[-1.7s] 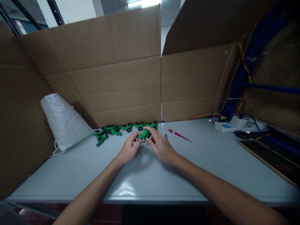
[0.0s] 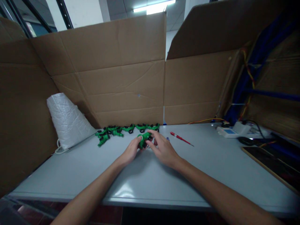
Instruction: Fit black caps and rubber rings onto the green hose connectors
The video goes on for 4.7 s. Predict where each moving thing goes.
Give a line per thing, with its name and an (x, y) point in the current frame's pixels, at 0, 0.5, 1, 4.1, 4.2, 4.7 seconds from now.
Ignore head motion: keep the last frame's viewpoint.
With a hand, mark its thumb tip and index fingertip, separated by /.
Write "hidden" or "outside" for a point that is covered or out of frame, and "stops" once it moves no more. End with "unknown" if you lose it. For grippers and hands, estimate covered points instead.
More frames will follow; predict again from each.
green hose connector: (144, 139) (144, 138) (145, 137) (132, 135) (132, 135) (134, 135)
left hand: (142, 136)/(146, 145) (142, 136)/(147, 141) (145, 137)/(148, 140) (136, 131)/(135, 133) (136, 131)/(134, 134) (137, 131)/(135, 131)

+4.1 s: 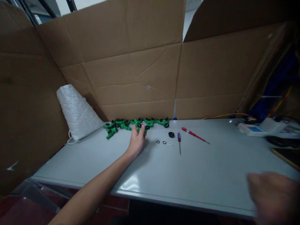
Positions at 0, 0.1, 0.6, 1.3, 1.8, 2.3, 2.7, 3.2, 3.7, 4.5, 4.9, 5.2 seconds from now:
green hose connector: (140, 129) (140, 128) (142, 128) (141, 128) (140, 130) (140, 131) (142, 133) (146, 135) (154, 134) (149, 135) (149, 135) (148, 133)
black round cap: (172, 134) (172, 134) (172, 134) (171, 133) (171, 131) (161, 134) (154, 141) (155, 137) (159, 130) (156, 133) stops
left hand: (144, 125)/(142, 127) (144, 125)/(142, 127) (145, 124)/(143, 125) (145, 124)/(143, 126) (146, 125)/(141, 127) (144, 124)/(141, 128) (144, 124)/(141, 129) (148, 128)/(146, 132) (157, 136)/(153, 135) (152, 130)/(152, 135) (154, 132)/(154, 135) (156, 135)/(155, 135)

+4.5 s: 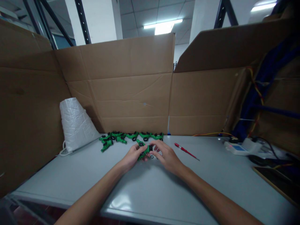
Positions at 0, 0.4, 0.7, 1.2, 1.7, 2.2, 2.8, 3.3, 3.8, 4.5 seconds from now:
left hand: (148, 146)/(147, 150) (149, 147)/(149, 150) (151, 150)/(150, 151) (152, 153)/(151, 150) (152, 151)/(150, 148) (152, 150)/(151, 153) stops
right hand: (152, 152)/(150, 147) (151, 153)/(148, 148) (153, 153)/(148, 144) (152, 154)/(150, 149) (153, 154)/(149, 148) (152, 154)/(151, 150) (152, 153)/(153, 155) (152, 157)/(152, 155) (151, 158)/(154, 156) (152, 154)/(150, 149)

